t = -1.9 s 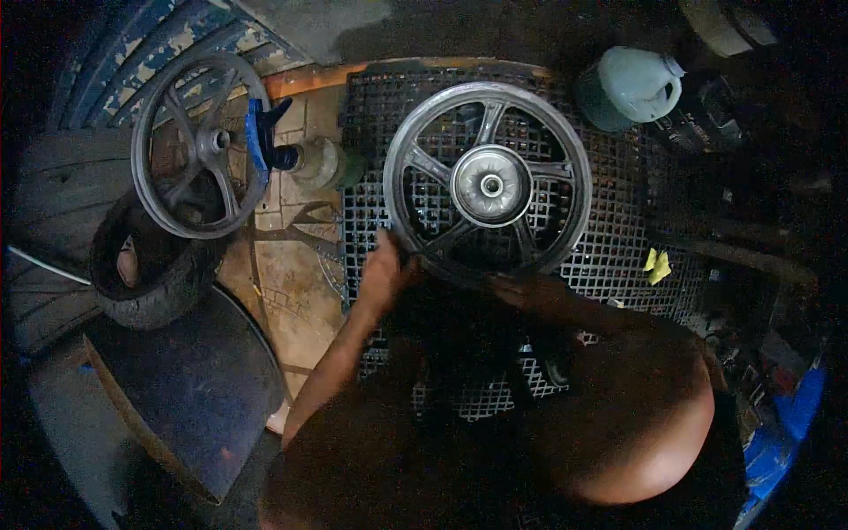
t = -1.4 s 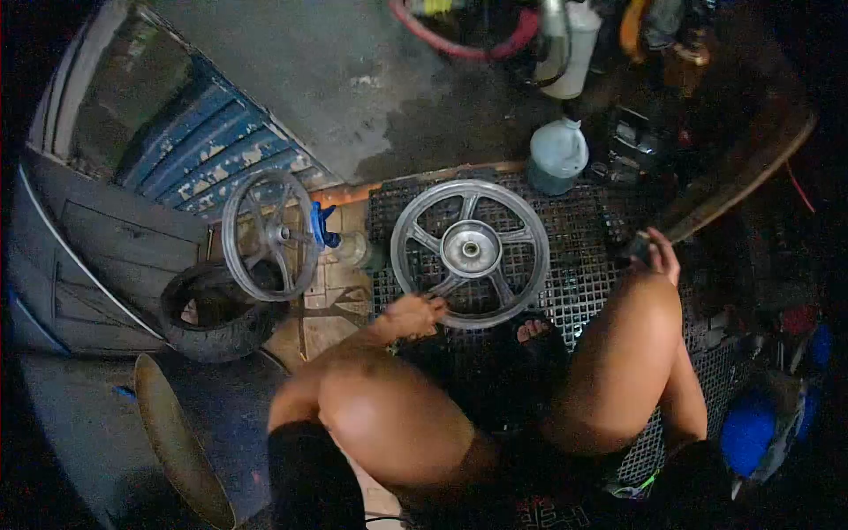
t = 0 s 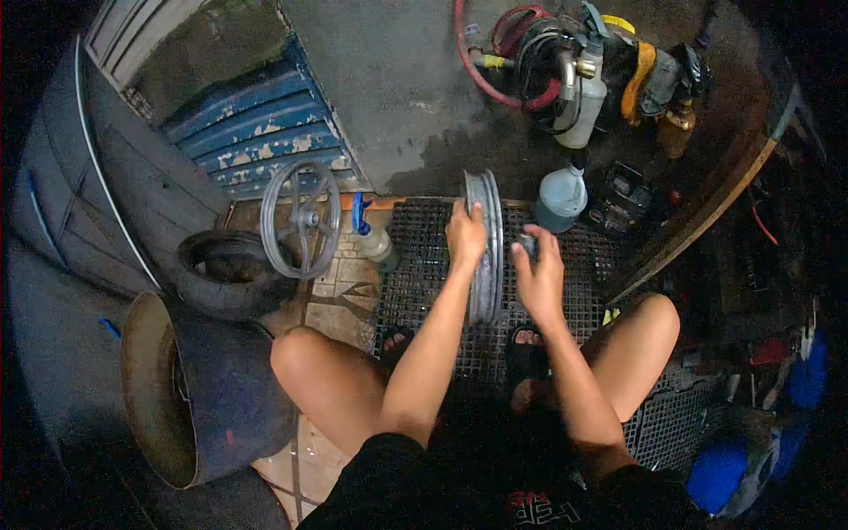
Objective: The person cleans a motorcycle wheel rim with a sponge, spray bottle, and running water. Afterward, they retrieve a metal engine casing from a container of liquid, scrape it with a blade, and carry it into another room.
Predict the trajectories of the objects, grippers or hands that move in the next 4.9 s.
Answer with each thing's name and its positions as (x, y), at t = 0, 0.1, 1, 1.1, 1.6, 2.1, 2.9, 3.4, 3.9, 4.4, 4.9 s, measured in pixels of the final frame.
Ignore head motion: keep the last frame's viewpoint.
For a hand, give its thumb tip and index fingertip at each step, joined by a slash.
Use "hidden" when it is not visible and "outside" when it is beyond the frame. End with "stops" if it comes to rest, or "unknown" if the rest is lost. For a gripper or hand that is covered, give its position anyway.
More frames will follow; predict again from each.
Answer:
silver five-spoke motorcycle wheel rim with drum hub: (484, 248) (483, 248) (468, 243) (468, 241) (474, 240) (475, 261) (450, 248) (469, 243) (472, 248) (486, 250) (492, 249)
gray scouring pad: (527, 244) (518, 244) hidden hidden hidden (505, 179) (553, 246) (490, 222) (478, 231) hidden hidden
left hand: (476, 203)/(463, 197) (478, 208)/(467, 205) (473, 243)/(471, 240) (472, 241)/(470, 237) (473, 256)/(461, 250) (459, 287)/(454, 287) (388, 247)/(396, 260) (447, 264)/(419, 246) (444, 287)/(419, 260) (453, 293)/(431, 263) (460, 293)/(441, 263)
right hand: (520, 247)/(531, 231) (510, 247)/(522, 231) (480, 194)/(491, 195) (483, 209)/(494, 209) (484, 216)/(495, 223) (510, 177)/(514, 177) (550, 249)/(549, 244) (498, 236)/(491, 223) (491, 245)/(480, 235) (510, 248)/(501, 237) (503, 260)/(491, 248)

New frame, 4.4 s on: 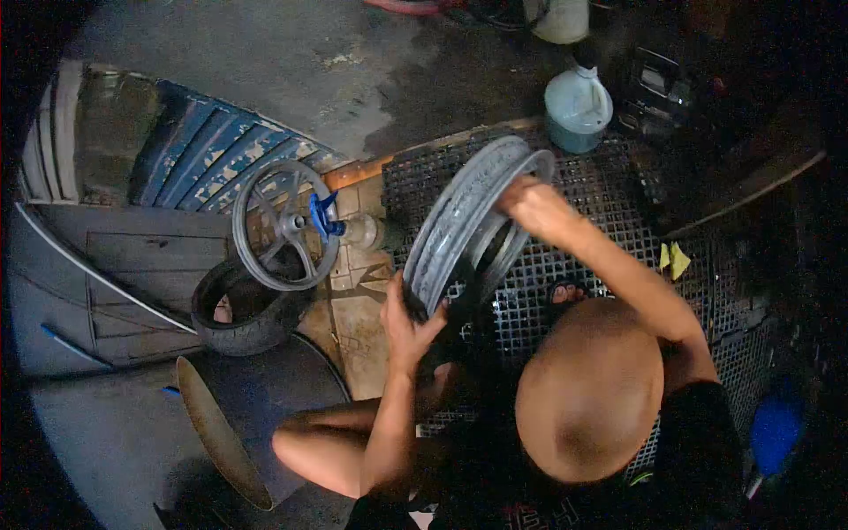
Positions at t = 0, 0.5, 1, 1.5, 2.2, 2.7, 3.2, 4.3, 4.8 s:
silver five-spoke motorcycle wheel rim with drum hub: (477, 231) (481, 229) (496, 239) (479, 251) (474, 247) (454, 245) (458, 251) (451, 257) (431, 250)
left hand: (442, 305)/(404, 273) (450, 305)/(415, 272) (454, 297)/(436, 230) (462, 255)/(426, 222) (449, 269)/(412, 238) (431, 303)/(384, 289) (436, 294)/(397, 247) (424, 287)/(388, 260) (419, 328)/(372, 310)
right hand: (512, 215)/(497, 202) (506, 234)/(485, 222) (525, 266)/(505, 254) (498, 246)/(486, 237) (515, 240)/(497, 222) (486, 251)/(472, 240) (494, 259)/(475, 248) (490, 252)/(472, 240) (521, 229)/(516, 208)

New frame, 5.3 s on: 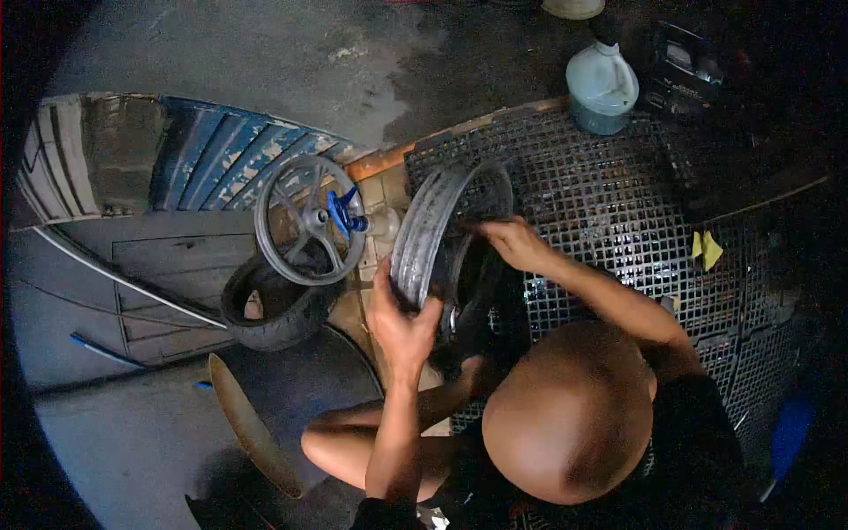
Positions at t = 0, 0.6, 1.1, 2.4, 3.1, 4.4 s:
silver five-spoke motorcycle wheel rim with drum hub: (450, 252) (450, 257) (455, 260) (525, 249) stops
gray scouring pad: (472, 227) (554, 227) (610, 228) hidden hidden hidden
yellow sponge: (706, 249) (706, 249) (706, 249) (793, 276) (527, 15) (603, 181)
left hand: (420, 296)/(388, 259) (423, 322)/(387, 284) (424, 281)/(422, 279) (552, 327)/(553, 319) unknown
right hand: (488, 241)/(472, 231) (507, 240)/(480, 228) (608, 243)/(604, 230) (815, 294)/(801, 257) outside (627, 166)/(606, 156)

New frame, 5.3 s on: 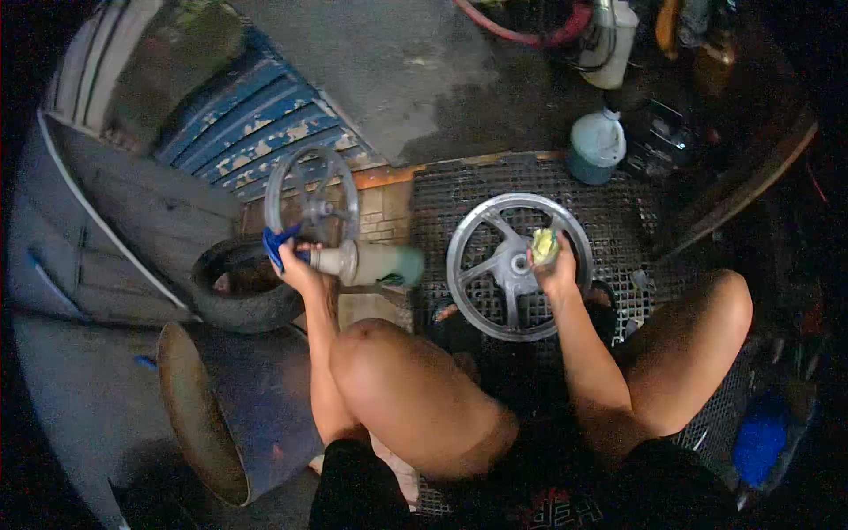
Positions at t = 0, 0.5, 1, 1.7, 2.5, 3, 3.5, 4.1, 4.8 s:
yellow sponge: (543, 246) (462, 254) (448, 282) (459, 260) (463, 271) (473, 217) (474, 216) (451, 250) (468, 306)
spray bottle with blue trigger: (355, 262) (386, 275) (371, 294) (439, 330) (435, 325) (429, 321) (427, 331) (426, 348) (418, 353)
left hand: (291, 242)/(287, 231) (312, 307)/(314, 301) (308, 274)/(294, 255) (455, 298)/(450, 281) (453, 295)/(445, 283) (440, 279)/(427, 266) (436, 287)/(425, 274) (439, 308)/(430, 296) (443, 338)/(441, 325)
right hand: (559, 232)/(546, 230) (471, 238)/(465, 231) (450, 269)/(447, 265) (471, 251)/(460, 239) (469, 264)/(461, 257) (472, 224)/(479, 212) (470, 224)/(475, 214) (453, 258)/(449, 248) (473, 316)/(474, 304)

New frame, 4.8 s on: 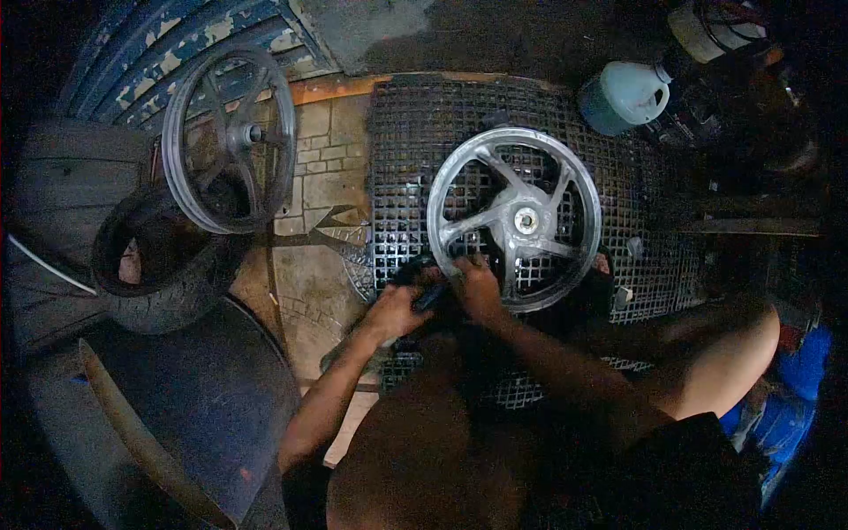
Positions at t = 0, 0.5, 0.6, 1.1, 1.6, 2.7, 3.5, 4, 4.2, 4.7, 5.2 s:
yellow sponge: (453, 269) (545, 287) (528, 293) (579, 263) (588, 232) (569, 166) (505, 151) (525, 183) (533, 184) (519, 230) (563, 246)
spray bottle with blue trigger: (388, 329) (385, 323) (391, 321) (414, 312) (420, 309) (410, 303) (404, 303) (408, 308) (405, 310) (400, 316) (405, 308)
left hand: (428, 317)/(421, 296) (460, 322)/(464, 295) (473, 326)/(478, 299) (498, 320)/(504, 289) (512, 301)/(508, 262) (492, 275)/(473, 237) (482, 265)/(460, 231) (492, 269)/(477, 236) (490, 268)/(476, 240) (484, 284)/(476, 258) (494, 305)/(497, 278)
right hand: (460, 282)/(461, 266) (539, 303)/(533, 294) (531, 303)/(527, 292) (583, 275)/(576, 262) (591, 234)/(586, 231) (580, 169)/(577, 158) (512, 163)/(504, 147) (531, 192)/(527, 184) (534, 189)/(537, 178) (524, 245)/(514, 230) (569, 262)/(569, 245)

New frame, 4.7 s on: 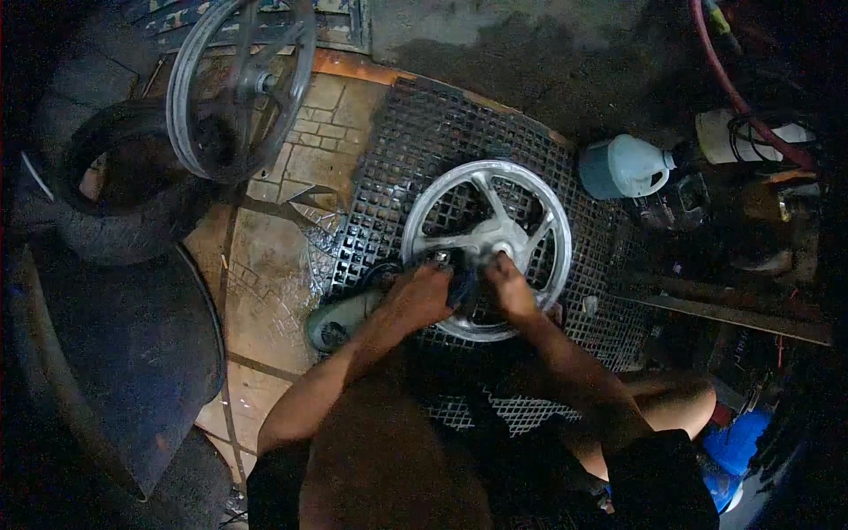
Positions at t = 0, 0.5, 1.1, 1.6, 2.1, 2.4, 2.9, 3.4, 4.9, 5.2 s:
yellow sponge: (493, 262) (527, 288) (547, 220) (439, 243) (461, 262) (465, 307) (492, 321) hidden (470, 347) hidden
spray bottle with blue trigger: (358, 315) (364, 309) (369, 312) (344, 331) (339, 332) (342, 327) (336, 354) (264, 373) (275, 362) (302, 345)
left hand: (449, 305)/(447, 278) (453, 328)/(462, 302) (465, 322)/(471, 282) (428, 304)/(422, 274) (428, 318)/(425, 284) (428, 321)/(428, 290) (351, 334)/(345, 304) (276, 364)/(262, 344) (294, 366)/(281, 348) (320, 343)/(311, 324)
right hand: (494, 278)/(488, 261) (528, 303)/(533, 288) (549, 225)/(555, 214) (456, 252)/(452, 235) (469, 271)/(459, 256) (471, 327)/(466, 312) (491, 339)/(498, 326) (476, 315)/(473, 301) (493, 330)/(486, 324) (511, 342)/(514, 341)

